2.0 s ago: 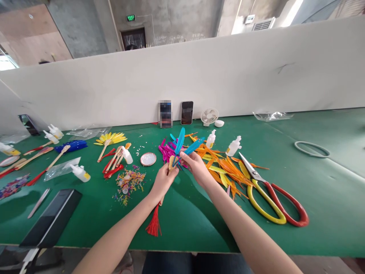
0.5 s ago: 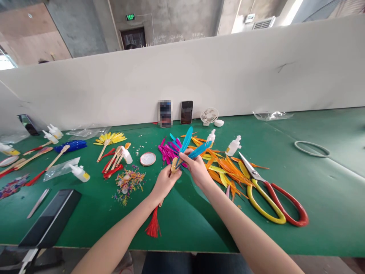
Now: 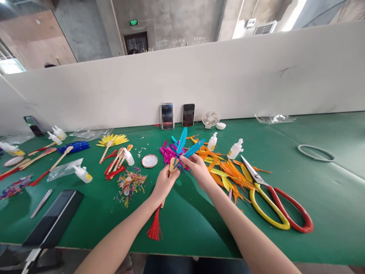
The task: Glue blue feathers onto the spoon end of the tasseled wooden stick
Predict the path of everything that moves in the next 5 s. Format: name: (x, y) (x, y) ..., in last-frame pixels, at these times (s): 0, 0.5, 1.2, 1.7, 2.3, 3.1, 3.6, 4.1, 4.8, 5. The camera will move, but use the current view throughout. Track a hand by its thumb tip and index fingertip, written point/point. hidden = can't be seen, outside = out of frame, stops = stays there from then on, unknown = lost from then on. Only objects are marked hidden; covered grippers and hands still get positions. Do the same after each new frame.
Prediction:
tasseled wooden stick with blue feathers: (171, 169) (170, 168) (170, 168) (165, 166) (167, 164) (167, 173) (171, 175) (172, 175) (172, 174) (179, 170)
left hand: (180, 170)/(177, 172) (180, 169)/(176, 173) (180, 169)/(176, 173) (173, 162)/(172, 168) (169, 160)/(171, 163) (161, 156)/(160, 159) (163, 159)/(161, 165) (166, 159)/(163, 164) (167, 159)/(164, 162) (165, 159)/(165, 159)
right hand: (180, 156)/(181, 159) (179, 157)/(180, 158) (181, 155)/(182, 159) (178, 156)/(178, 162) (167, 172)/(167, 168) (169, 179)/(164, 171) (167, 168)/(169, 170) (168, 168)/(171, 171) (168, 168)/(170, 171) (176, 161)/(178, 165)

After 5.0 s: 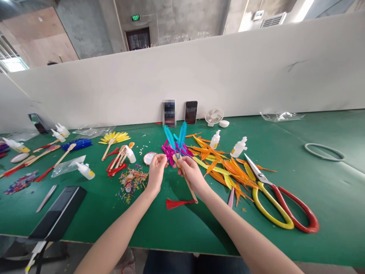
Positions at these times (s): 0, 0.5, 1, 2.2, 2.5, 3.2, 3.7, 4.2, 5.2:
tasseled wooden stick with blue feathers: (180, 168) (197, 161) (197, 159) (188, 159) (189, 159) (197, 158) (198, 158) (197, 159) (202, 157)
bunch of loose blue feathers: hidden hidden hidden (177, 156) (179, 157) (180, 159) (176, 152) (176, 148) (185, 162)
pile of magenta feathers: (176, 152) (178, 149) (181, 153) (178, 155) (177, 155) (181, 158) (178, 158) (182, 158) (182, 158)
left hand: (166, 157)/(166, 157) (184, 162)/(186, 154) (177, 151)/(181, 148) (170, 158)/(176, 155) (173, 158)/(179, 155) (177, 158)/(180, 158) (181, 164)/(179, 164) (171, 159)/(171, 154) (175, 149)/(178, 144)
right hand: (178, 159)/(179, 163) (195, 149)/(197, 153) (194, 150)/(196, 153) (187, 152)/(187, 153) (188, 152)/(188, 153) (198, 150)/(198, 152) (197, 147)/(198, 152) (192, 152)/(194, 153) (199, 148)/(200, 150)

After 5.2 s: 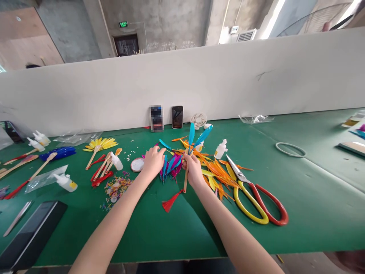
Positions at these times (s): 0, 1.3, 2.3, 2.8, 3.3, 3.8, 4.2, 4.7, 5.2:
tasseled wooden stick with blue feathers: (187, 162) (185, 161) (181, 161) (180, 167) (182, 163) (179, 168) stops
pile of magenta feathers: (169, 165) (169, 165) (156, 164) (155, 165) (156, 163) (155, 163) (156, 165) (155, 163) (156, 166)
left hand: (162, 155)/(165, 149) (158, 149)/(163, 149) (155, 169)/(158, 168) (151, 164)/(153, 166) (156, 169)/(157, 170) (158, 169)/(158, 171) (150, 165)/(152, 166) (155, 169)/(156, 171) (142, 159)/(145, 157)
right hand: (184, 154)/(185, 155) (181, 152)/(183, 155) (178, 154)/(177, 153) (175, 158)/(175, 158) (178, 155)/(178, 155) (173, 159)/(174, 159) (173, 158)/(174, 158) (172, 159)/(173, 159) (171, 165)/(173, 160)

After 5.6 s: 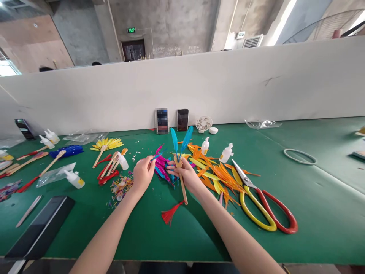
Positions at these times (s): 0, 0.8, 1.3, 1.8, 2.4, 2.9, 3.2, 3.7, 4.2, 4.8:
tasseled wooden stick with blue feathers: (179, 168) (171, 171) (168, 173) stops
single blue feather: (153, 158) (147, 157) (146, 157) (148, 156) (149, 155) (148, 154) (148, 153) (146, 153) (148, 153) (149, 151)
left hand: (154, 160)/(156, 161) (152, 157)/(149, 156) (150, 158)/(148, 157) (156, 160)/(148, 158) (162, 164)/(154, 165) (163, 163)/(160, 165) stops
right hand: (174, 170)/(174, 158) (168, 175)/(164, 165) (164, 171)/(162, 171) (164, 169)/(165, 171) (165, 169)/(166, 171) (164, 169)/(166, 171) (164, 170)/(163, 171) (164, 170)/(164, 173) (166, 166)/(165, 173) (166, 164)/(165, 169)

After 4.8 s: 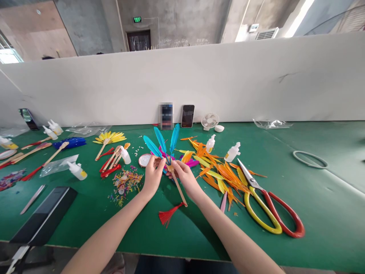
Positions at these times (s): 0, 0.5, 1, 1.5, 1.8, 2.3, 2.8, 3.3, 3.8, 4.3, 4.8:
single blue feather: (152, 146) (156, 147) (158, 148) (158, 147) (155, 147) (151, 145) (150, 145) (149, 144) (148, 143) (154, 141) (162, 142)
left hand: (165, 158)/(163, 162) (169, 158)/(165, 163) (170, 160)/(166, 164) (170, 160)/(166, 163) (167, 158)/(164, 162) (163, 157)/(161, 160) (162, 156)/(160, 159) (160, 155)/(158, 159) (158, 155)/(157, 158) (170, 159)/(171, 161) (175, 163)/(174, 166)
right hand: (171, 160)/(168, 165) (183, 154)/(178, 158) (184, 153)/(173, 157) (182, 153)/(172, 157) (179, 156)/(174, 158) (165, 167)/(166, 174) (164, 168)/(166, 174) (163, 173)/(163, 175) (162, 176)/(161, 175) (163, 174)/(161, 175) (185, 152)/(174, 153)

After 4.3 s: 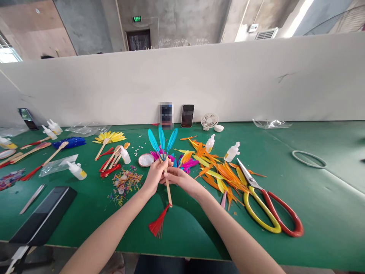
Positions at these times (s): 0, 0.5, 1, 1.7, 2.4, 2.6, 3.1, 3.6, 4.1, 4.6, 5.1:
tasseled wooden stick with blue feathers: (165, 167) (167, 169) (166, 169) (158, 163) (162, 160) (163, 159) (165, 159) (168, 156) (160, 159) (171, 167) (171, 168)
single blue feather: (153, 141) (162, 142) (162, 142) (145, 138) (159, 138) (150, 139) (148, 135) (157, 130) (149, 130) (173, 139) (174, 140)
left hand: (170, 159)/(170, 161) (174, 163)/(174, 166) (174, 161)/(173, 167) (161, 154)/(161, 158) (164, 154)/(163, 155) (164, 155)/(161, 155) (168, 158)/(166, 159) (170, 160)/(166, 158) (164, 155)/(165, 160) (175, 166)/(175, 171) (173, 167)/(174, 170)
right hand: (163, 173)/(161, 175) (185, 152)/(173, 153) (183, 152)/(172, 154) (163, 169)/(170, 171) (165, 179)/(163, 175) (167, 179)/(163, 175) (171, 178)/(166, 174) (171, 174)/(167, 170) (165, 170)/(168, 168) (185, 153)/(186, 159) (184, 154)/(186, 160)

